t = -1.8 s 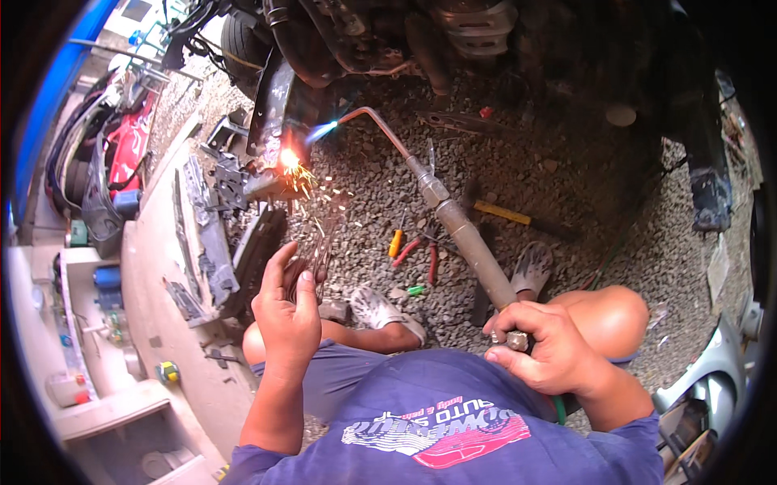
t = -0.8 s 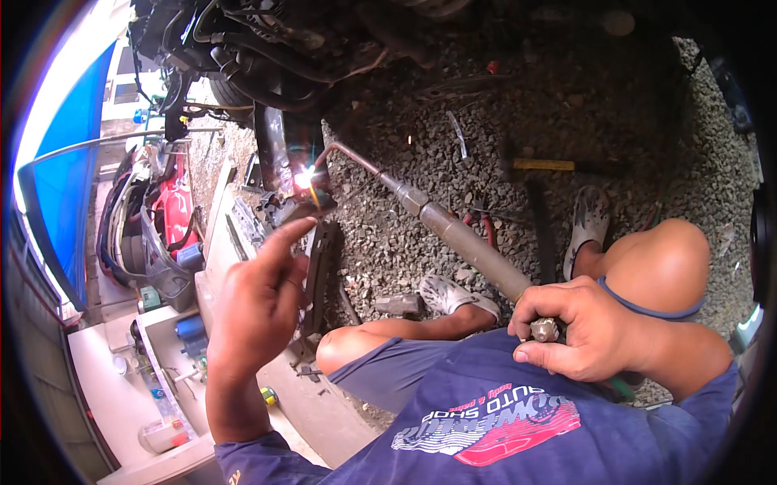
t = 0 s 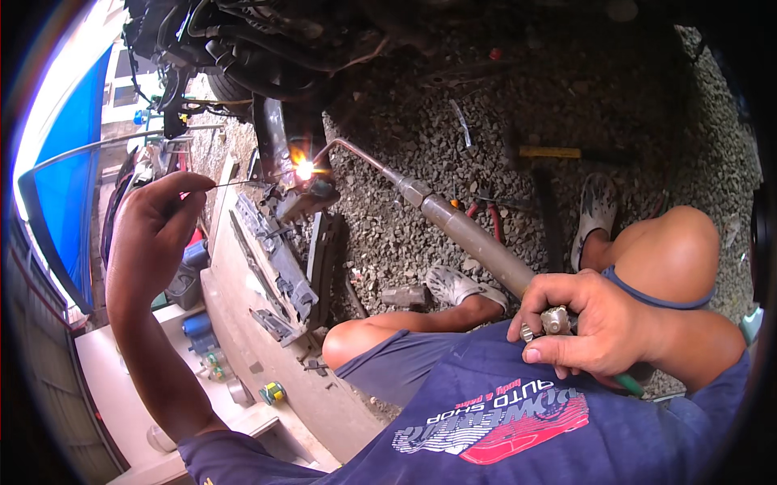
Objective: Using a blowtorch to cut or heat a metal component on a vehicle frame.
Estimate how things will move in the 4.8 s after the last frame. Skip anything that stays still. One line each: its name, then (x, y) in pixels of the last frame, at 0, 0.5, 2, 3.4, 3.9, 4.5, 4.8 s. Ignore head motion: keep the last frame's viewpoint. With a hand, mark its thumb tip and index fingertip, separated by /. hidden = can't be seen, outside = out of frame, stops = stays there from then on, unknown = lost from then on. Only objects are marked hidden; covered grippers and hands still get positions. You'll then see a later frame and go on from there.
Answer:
bundle of thin filler wire: (221, 186) (230, 177) (231, 173) (235, 168) (238, 169) stops
left hand: (195, 199)/(204, 190) (204, 184)/(212, 178) (203, 184)/(211, 178) (209, 177)/(216, 173) (211, 179)/(218, 175) (215, 177)/(222, 173) (219, 177)/(224, 173)

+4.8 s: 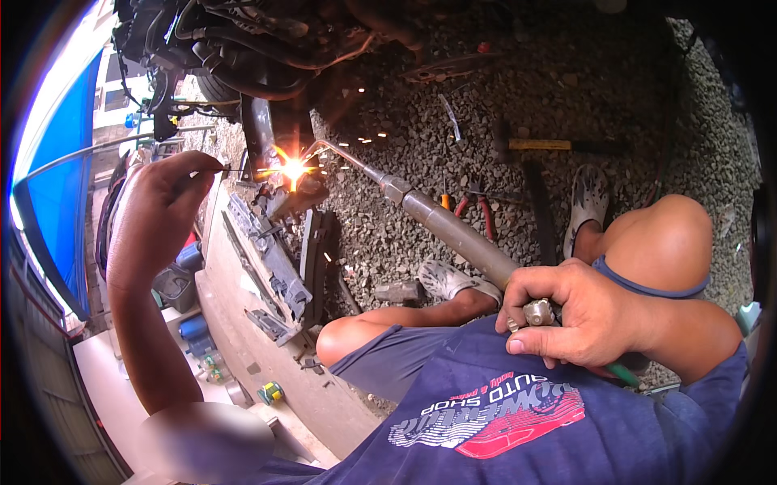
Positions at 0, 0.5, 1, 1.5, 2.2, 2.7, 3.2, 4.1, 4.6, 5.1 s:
metal gas welding torch: (424, 210) (425, 213) (423, 212) (425, 211) (426, 212) (448, 207) (432, 209) (432, 206) (425, 208) (424, 210)
bundle of thin filler wire: (228, 170) (228, 169) (229, 171) (235, 171) (207, 165) (237, 191) (261, 147) (280, 190) (328, 334) (343, 330)
left hand: (206, 178)/(211, 175) (208, 177)/(213, 173) (208, 176)/(214, 172) (214, 178)/(219, 174) (185, 177)/(193, 167) (228, 203)/(224, 196) (249, 142)/(241, 148) (273, 200)/(271, 191) (394, 280)/(375, 242) (394, 278)/(355, 246)
right hand: (510, 345)/(519, 331) (512, 346)/(520, 332) (512, 351)/(526, 332) (509, 345)/(518, 330) (514, 347)/(523, 331) (518, 335)/(522, 318) (497, 334)/(505, 318) (496, 328)/(509, 318) (498, 330)/(509, 318) (507, 328)/(519, 315)

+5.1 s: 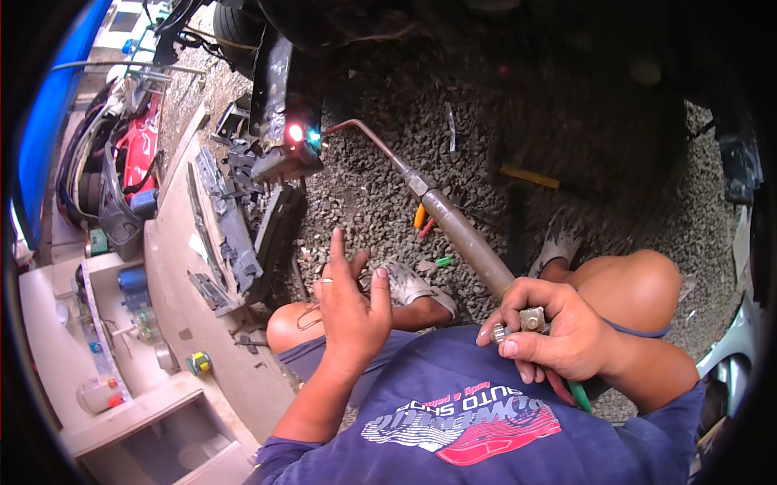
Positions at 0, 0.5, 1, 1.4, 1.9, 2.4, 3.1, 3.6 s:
bundle of thin filler wire: (311, 318) (390, 273) (401, 283) (399, 282) (398, 282) (398, 281) (396, 278) (393, 276)
left hand: (375, 272)/(342, 230) (398, 255)/(387, 235) (401, 242)/(394, 230) (399, 237)/(391, 227) (399, 238)/(391, 227) (397, 237)/(391, 227) (395, 234)/(388, 223) (394, 231)/(386, 220)

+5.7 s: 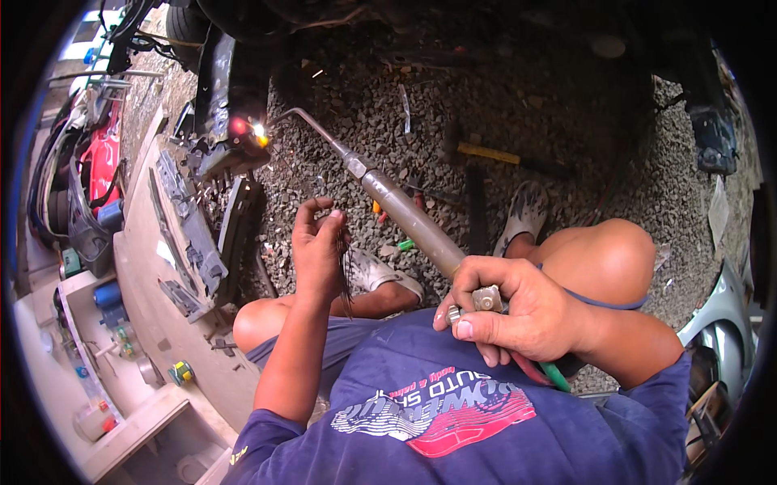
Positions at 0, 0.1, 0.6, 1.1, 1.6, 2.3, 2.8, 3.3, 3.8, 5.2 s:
bundle of thin filler wire: (344, 261) (343, 261) (340, 259) (339, 259) (339, 258) (336, 255) (335, 252) (334, 252) (334, 252) (332, 245)
left hand: (338, 213)/(332, 202) (338, 214)/(332, 203) (335, 211)/(328, 200) (335, 211)/(328, 200) (334, 209)/(327, 198) (331, 205)/(324, 195) (329, 205)/(323, 194) (327, 203)/(322, 193) (326, 201)/(320, 192) (323, 196)/(317, 184)

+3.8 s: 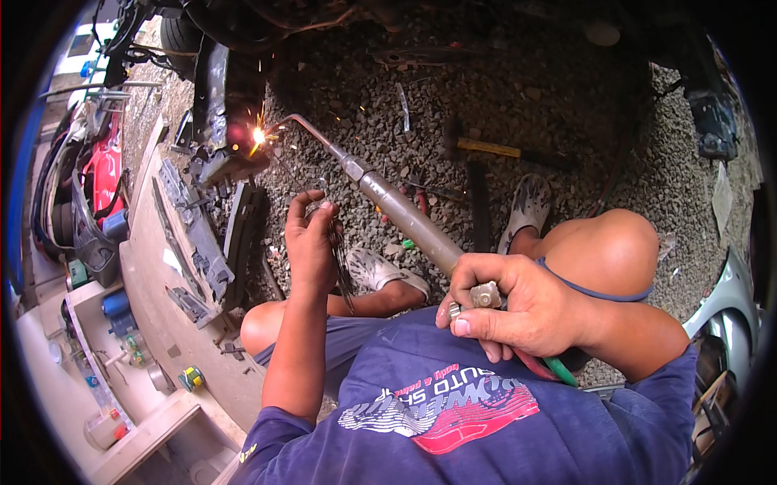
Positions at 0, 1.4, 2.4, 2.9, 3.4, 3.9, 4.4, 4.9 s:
metal gas welding torch: (380, 194) (381, 193) (409, 172) (379, 190) stops
bundle of thin filler wire: (338, 252) (335, 246) (358, 282) (325, 255) (322, 252) stops
left hand: (327, 203)/(321, 193) (323, 197)/(318, 186) (366, 286)/(338, 245) (333, 256)/(301, 218) (330, 254)/(301, 221) stops
right hand: (452, 326)/(467, 316) (451, 321)/(468, 316) (459, 314)/(477, 307) (448, 332)/(459, 319) stops

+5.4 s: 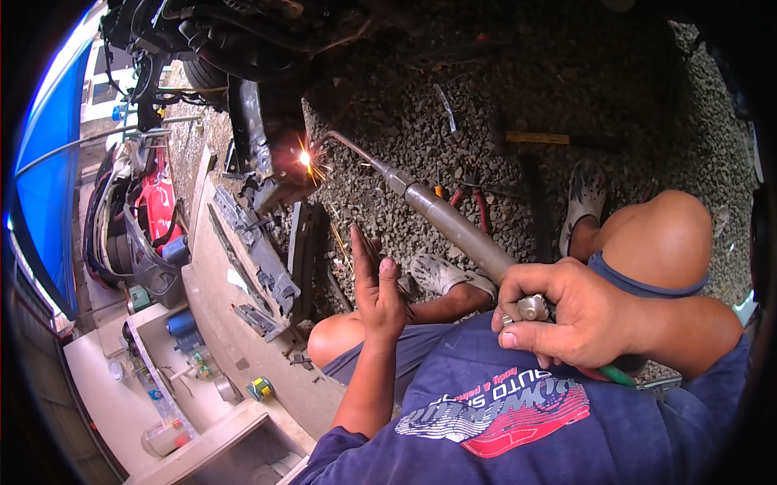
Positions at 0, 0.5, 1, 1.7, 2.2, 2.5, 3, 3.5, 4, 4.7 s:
metal gas welding torch: (425, 205) (427, 206) (426, 205) (427, 205) (451, 185) (439, 195) (437, 199) stops
bundle of thin filler wire: (379, 258) (376, 256) (377, 256) (392, 280) (312, 296) (196, 193) (244, 125) (253, 122) stops
left hand: (387, 262)/(354, 232) (385, 260)/(353, 229) (385, 258)/(353, 228) (383, 255)/(345, 224) (296, 276)/(276, 246) (185, 227)/(191, 196) (222, 138)/(239, 122) (219, 132)/(233, 118) stops
right hand: (502, 340)/(515, 326) (502, 339)/(514, 325) (502, 338)/(516, 325) (506, 341)/(516, 327) (514, 331)/(528, 317) (511, 340)/(522, 326) (509, 345)/(517, 332) stops

